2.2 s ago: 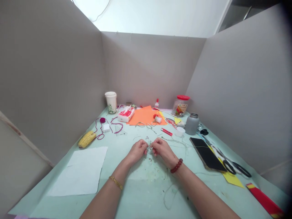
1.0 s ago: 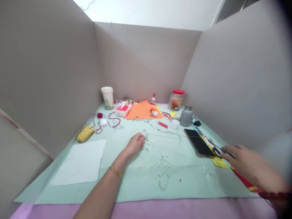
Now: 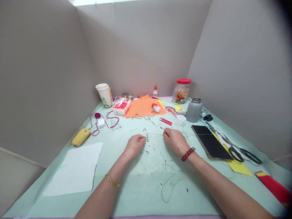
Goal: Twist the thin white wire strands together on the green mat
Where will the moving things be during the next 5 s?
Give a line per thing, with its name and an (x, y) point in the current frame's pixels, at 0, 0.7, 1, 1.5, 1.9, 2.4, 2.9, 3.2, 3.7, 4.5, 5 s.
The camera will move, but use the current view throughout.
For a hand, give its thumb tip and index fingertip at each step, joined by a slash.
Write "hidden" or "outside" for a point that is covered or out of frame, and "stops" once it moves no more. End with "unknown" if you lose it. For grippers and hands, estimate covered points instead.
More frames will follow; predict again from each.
right hand: (167, 135)/(165, 139) (151, 140)/(150, 142) (150, 140)/(150, 142) (152, 138)/(150, 142) (151, 138)/(150, 142) (152, 138)/(151, 142) (152, 138)/(151, 143) (153, 135)/(152, 139) (151, 140)/(151, 145) (151, 140)/(151, 145) (154, 133)/(154, 138)

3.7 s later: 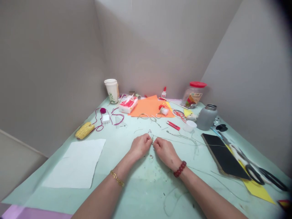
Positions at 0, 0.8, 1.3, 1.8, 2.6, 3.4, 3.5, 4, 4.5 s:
right hand: (156, 143)/(156, 149) (157, 143)/(156, 149) (161, 137)/(160, 142) (157, 134)/(156, 136) (162, 134)/(163, 138) (164, 132)/(165, 135) (164, 132)/(165, 135) (165, 130)/(165, 134) (157, 147)/(158, 147)

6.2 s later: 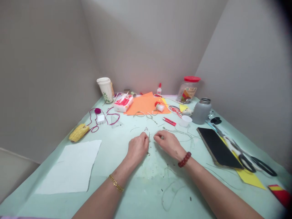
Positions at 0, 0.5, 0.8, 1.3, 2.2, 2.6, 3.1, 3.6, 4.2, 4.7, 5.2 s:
left hand: (146, 138)/(147, 140) (146, 139)/(146, 140) (146, 139)/(147, 140) (147, 137)/(147, 139) (149, 138)/(147, 140) (149, 140)/(143, 140) (153, 140)/(146, 141) (152, 140)/(146, 141) (149, 138)/(146, 139) (145, 137)/(145, 139) (149, 138)/(148, 143)
right hand: (157, 137)/(157, 142) (151, 139)/(154, 139) (150, 139)/(154, 138) (150, 138)/(154, 139) (150, 141)/(152, 140) (152, 143)/(153, 146) (153, 146)/(152, 148) (157, 143)/(156, 146) (158, 146)/(158, 148) (159, 148)/(161, 149) (147, 147)/(141, 139)

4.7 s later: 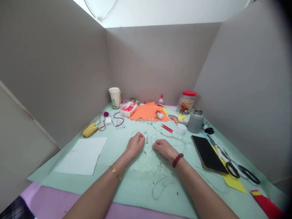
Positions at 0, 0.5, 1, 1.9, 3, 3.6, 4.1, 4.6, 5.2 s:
right hand: (154, 147)/(157, 149) (144, 145)/(140, 139) (148, 145)/(146, 149) (149, 142)/(148, 145) (146, 140)/(145, 142) (147, 139)/(148, 141) (148, 141)/(149, 139) (209, 146)/(209, 145) (152, 141)/(152, 144)

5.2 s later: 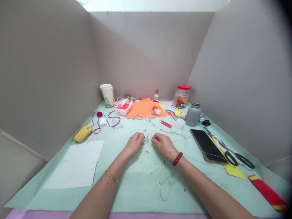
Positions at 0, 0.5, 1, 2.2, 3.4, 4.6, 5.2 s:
left hand: (143, 135)/(145, 139) (146, 140)/(146, 143) (145, 139)/(145, 142) (145, 139)/(145, 141) (145, 139)/(145, 141) (144, 138)/(145, 142) (142, 140)/(145, 142)
right hand: (154, 139)/(154, 143) (166, 140)/(165, 144) (150, 139)/(150, 141) (151, 138)/(150, 141) (151, 138)/(148, 140) (154, 143)/(154, 146) (157, 137)/(158, 141)

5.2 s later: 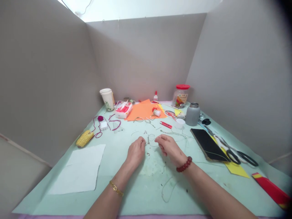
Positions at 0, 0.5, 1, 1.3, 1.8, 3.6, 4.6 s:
right hand: (157, 139)/(157, 142) (147, 145)/(140, 143) (152, 144)/(151, 147) (151, 142)/(148, 144) (150, 143)/(147, 142) (202, 146)/(200, 145) (167, 138)/(166, 142)

